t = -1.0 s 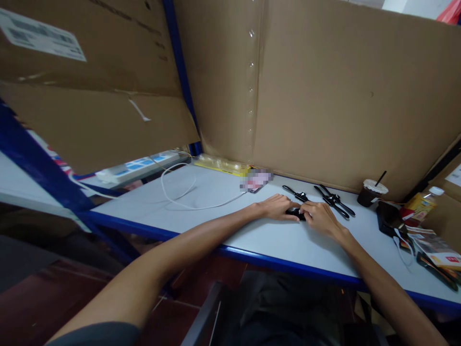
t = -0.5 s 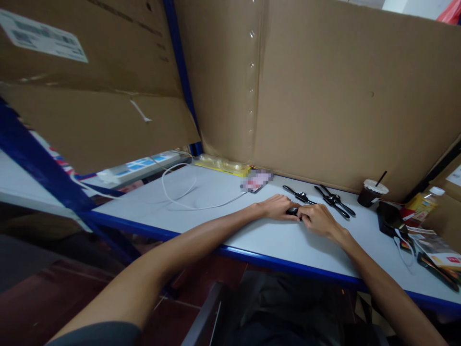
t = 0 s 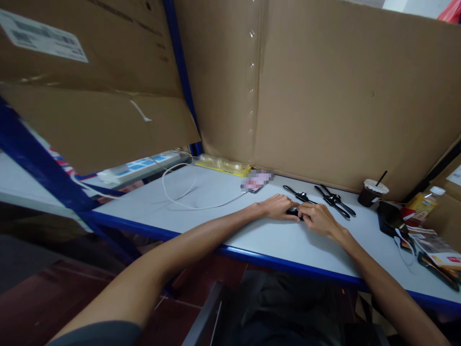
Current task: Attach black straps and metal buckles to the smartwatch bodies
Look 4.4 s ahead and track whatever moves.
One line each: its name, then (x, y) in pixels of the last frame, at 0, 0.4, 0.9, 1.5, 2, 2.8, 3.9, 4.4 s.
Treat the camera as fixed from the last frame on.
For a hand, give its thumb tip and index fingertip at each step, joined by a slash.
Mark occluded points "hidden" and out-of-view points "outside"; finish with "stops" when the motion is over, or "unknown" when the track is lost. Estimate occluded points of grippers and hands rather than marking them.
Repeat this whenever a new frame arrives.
right hand: (305, 215)/(299, 221) (307, 214)/(301, 220) (304, 215)/(298, 221) (299, 212)/(300, 209) (301, 208)/(304, 210) (327, 193)/(329, 196) (312, 202)/(315, 205) (306, 203)/(308, 210)

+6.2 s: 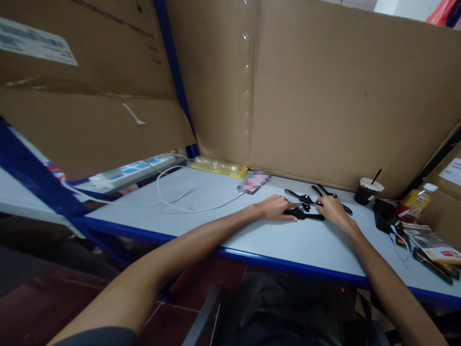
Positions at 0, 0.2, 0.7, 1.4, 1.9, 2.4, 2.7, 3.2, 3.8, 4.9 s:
black watch with straps: (299, 213) (299, 213) (301, 215) (302, 214) (300, 212) (290, 197) stops
black watch with straps: (303, 199) (305, 199) (305, 200) (308, 200) (310, 199) (302, 206) (302, 215) stops
left hand: (297, 219)/(301, 207) (296, 219)/(300, 207) (299, 220)/(309, 211) (298, 217)/(308, 211) (297, 215)/(304, 207) (289, 199)/(296, 190) (286, 193)/(291, 186) (295, 201)/(299, 200) (299, 221)/(288, 217) (298, 222)/(287, 217)

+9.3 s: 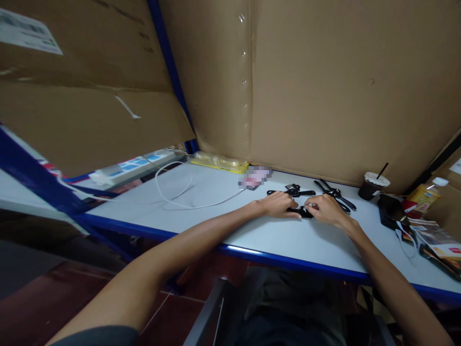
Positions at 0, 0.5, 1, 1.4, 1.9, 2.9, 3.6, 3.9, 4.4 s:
right hand: (308, 208)/(303, 210) (302, 209)/(298, 211) (301, 209)/(303, 211) (300, 207)/(303, 209) (305, 198)/(305, 200) (313, 199)/(316, 199) (317, 194)/(321, 195) (318, 194)/(322, 195) (324, 193)/(328, 195)

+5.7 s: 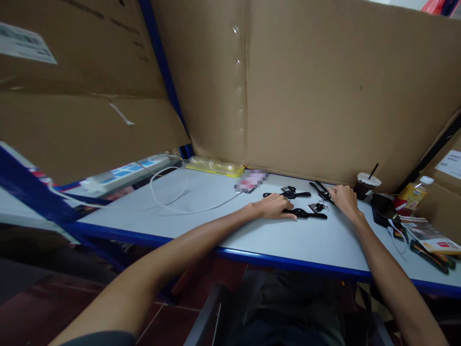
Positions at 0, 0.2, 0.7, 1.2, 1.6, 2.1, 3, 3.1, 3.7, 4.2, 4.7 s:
black watch with straps: (300, 213) (300, 213) (300, 213) (292, 202) (289, 198) stops
black watch with straps: (332, 194) (332, 194) (332, 194) (335, 195) (336, 192) (315, 209) (300, 216) stops
left hand: (297, 218)/(284, 215) (297, 218)/(284, 215) (297, 218)/(284, 216) (290, 208)/(279, 206) (288, 204)/(278, 202) (287, 202)/(277, 199) (287, 203)/(277, 200) (287, 203)/(277, 200) (287, 202)/(279, 197) (294, 210)/(286, 209) (295, 219)/(284, 214)
right hand: (329, 190)/(332, 196) (342, 188)/(342, 194) (335, 199)/(336, 199) (339, 201)/(342, 206) (340, 199)/(340, 200) (325, 214)/(325, 210) (311, 204)/(313, 210) (310, 202)/(312, 208) (296, 209)/(302, 217) (298, 207)/(304, 217) (304, 211)/(301, 211)

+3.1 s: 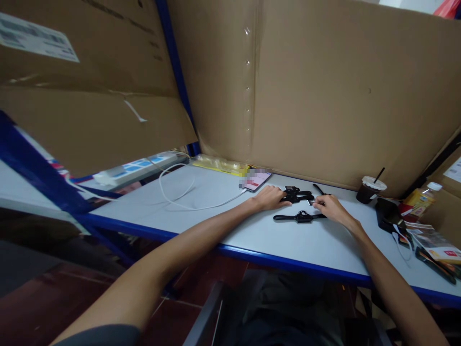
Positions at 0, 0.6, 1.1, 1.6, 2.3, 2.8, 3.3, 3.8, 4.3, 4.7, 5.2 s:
left hand: (291, 204)/(281, 201) (290, 202)/(282, 197) (298, 211)/(289, 210) (298, 221)/(287, 215) stops
right hand: (314, 204)/(316, 210) (299, 210)/(305, 219) (301, 209)/(307, 219) (308, 213)/(304, 213) (313, 208)/(304, 210) (311, 211)/(307, 216) (310, 213)/(305, 219) (309, 212)/(302, 217) (313, 209)/(307, 213) (310, 214)/(302, 218) (310, 212)/(302, 216)

